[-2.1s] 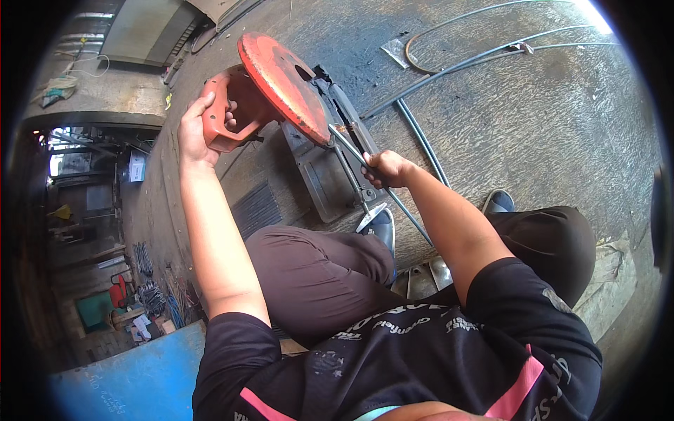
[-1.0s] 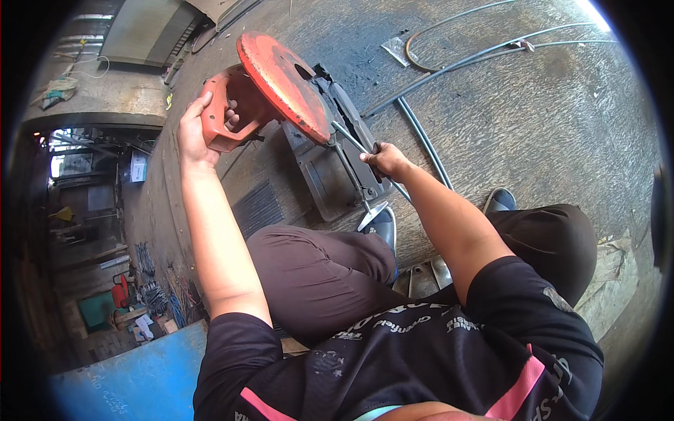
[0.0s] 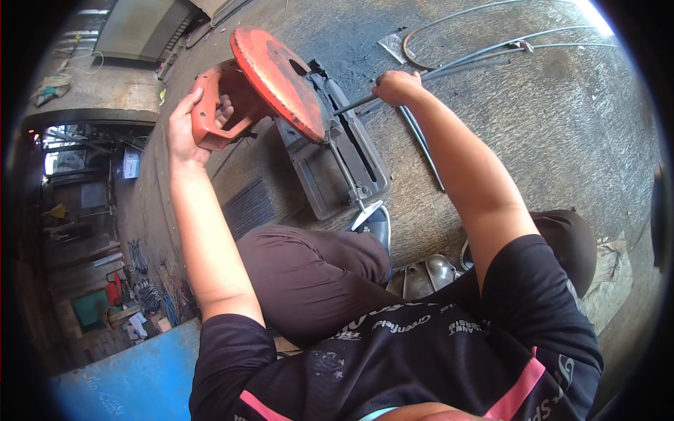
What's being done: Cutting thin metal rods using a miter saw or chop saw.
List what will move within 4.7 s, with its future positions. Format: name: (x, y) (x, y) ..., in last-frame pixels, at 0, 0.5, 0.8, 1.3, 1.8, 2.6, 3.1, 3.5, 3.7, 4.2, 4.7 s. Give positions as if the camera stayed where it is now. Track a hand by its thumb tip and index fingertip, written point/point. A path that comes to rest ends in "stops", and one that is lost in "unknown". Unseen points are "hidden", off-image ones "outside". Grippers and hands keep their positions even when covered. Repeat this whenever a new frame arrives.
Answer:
right hand: (376, 91)/(382, 91) (366, 92)/(370, 90) (365, 95)/(369, 94) (365, 97)/(371, 96) stops

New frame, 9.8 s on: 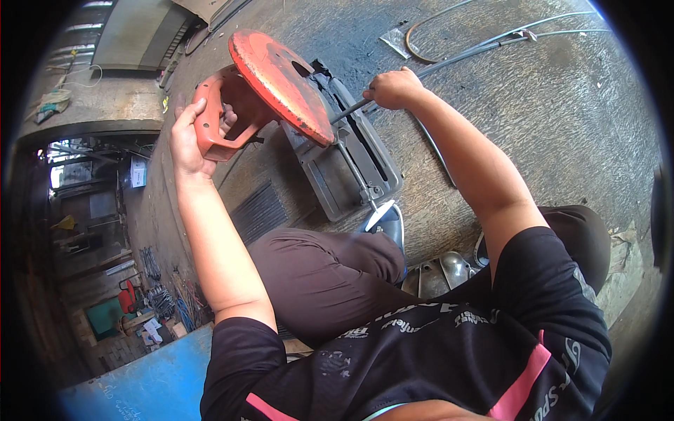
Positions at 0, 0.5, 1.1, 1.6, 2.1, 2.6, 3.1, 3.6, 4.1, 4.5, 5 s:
short dark metal rod: (411, 79) (443, 73) (305, 139) (274, 199) (274, 210) (293, 208) (420, 113) (407, 162) (400, 179) (400, 180) (397, 172)
orange chop saw: (273, 98) (272, 91) (257, 91) (257, 91) (257, 91) (257, 91) (257, 91) (271, 92) stops
left hand: (201, 100)/(213, 92) (206, 91)/(183, 88) (194, 79)/(229, 23) (171, 177)/(171, 164) (180, 202)/(174, 186) (211, 190)/(208, 158) (192, 81)/(175, 80) (195, 92)/(220, 88) (192, 94)/(220, 91) stops
right hand: (367, 95)/(379, 95) (420, 60)/(431, 83) (303, 10)/(296, 103) (320, 201)/(317, 195) (322, 207)/(318, 200) (328, 210)/(325, 188) (395, 80)/(396, 98) (388, 143)/(389, 156) (373, 150)/(376, 164) (371, 152)/(375, 162) (370, 154)/(378, 159)

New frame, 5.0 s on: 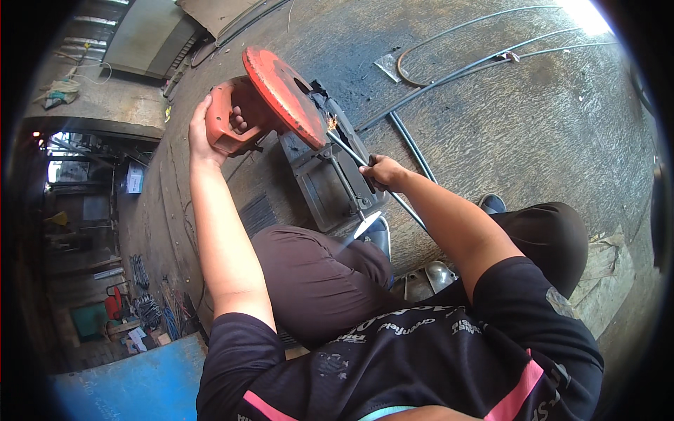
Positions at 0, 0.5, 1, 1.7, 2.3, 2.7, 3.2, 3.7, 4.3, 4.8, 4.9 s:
short dark metal rod: (384, 184) (380, 177) (385, 187) (381, 177) (395, 177) (372, 127) (269, 145) (272, 165) outside (341, 27) (299, 50)
left hand: (206, 98)/(231, 100) (207, 97)/(230, 98) (206, 98)/(232, 98) (206, 97)/(231, 98) (208, 98)/(232, 99) (235, 75)/(232, 64) (225, 94)/(240, 91) (104, 166)/(171, 64) (109, 170)/(122, 110) (157, 106)/(188, 59) (196, 81)/(213, 50)
right hand: (359, 167)/(367, 173) (364, 159)/(365, 167) (361, 163)/(363, 172) (361, 165)/(368, 168) (374, 152)/(371, 165) (368, 95)/(362, 118) (294, 151)/(296, 158) (279, 196)/(281, 192) outside (438, 31)/(410, 22) (425, 40)/(397, 31)

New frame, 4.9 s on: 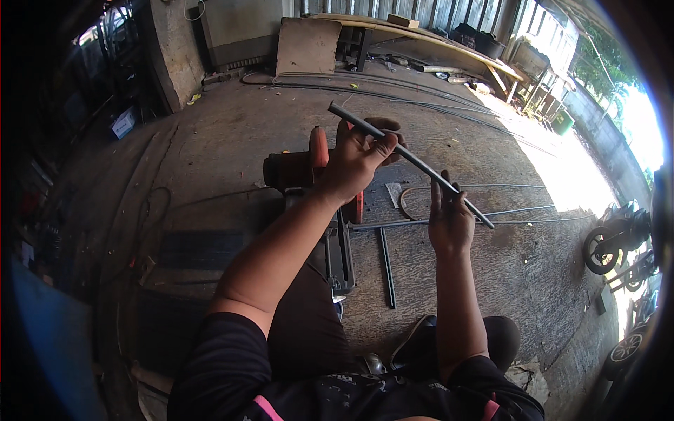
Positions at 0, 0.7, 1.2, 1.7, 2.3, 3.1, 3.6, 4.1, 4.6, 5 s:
short dark metal rod: (417, 162) (397, 182) (400, 208) (378, 260) (361, 276) (359, 282) stops
orange chop saw: (318, 164) (318, 164) (318, 164) (347, 173) stops
left hand: (385, 133)/(393, 124) (382, 134)/(383, 122) (393, 152)/(398, 142) (322, 134)/(320, 138) (316, 138)/(310, 133) (315, 139)/(307, 135) (314, 139)/(307, 136) (313, 138)/(308, 135) (312, 137)/(308, 134) (318, 139)/(316, 135)
right hand: (467, 194)/(452, 181) (411, 206)/(397, 220) (405, 203)/(391, 206) (379, 246)/(373, 250) (360, 261)/(354, 267) (355, 263)/(350, 270) (352, 263)/(349, 270) stops

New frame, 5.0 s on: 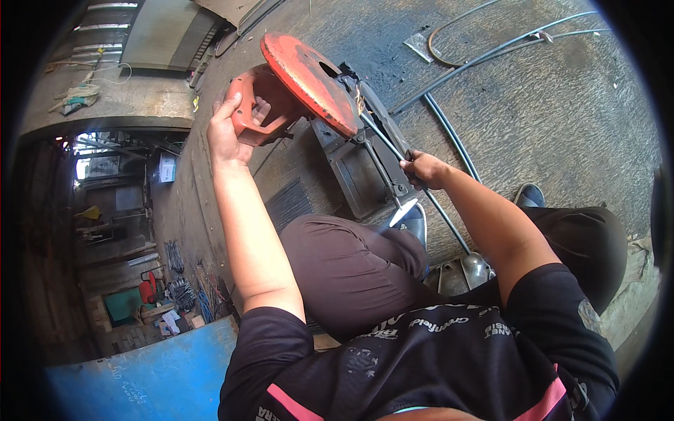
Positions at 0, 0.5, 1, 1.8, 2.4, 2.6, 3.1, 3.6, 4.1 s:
short dark metal rod: (418, 179) (419, 180) (417, 181) (419, 180) (450, 65) (440, 79) (430, 74) stops
right hand: (399, 162)/(404, 166) (400, 162)/(405, 166) (399, 164)/(402, 168) (405, 159)/(402, 172) (408, 74)/(430, 79) (404, 89)/(423, 90) (393, 88)/(412, 88) stops

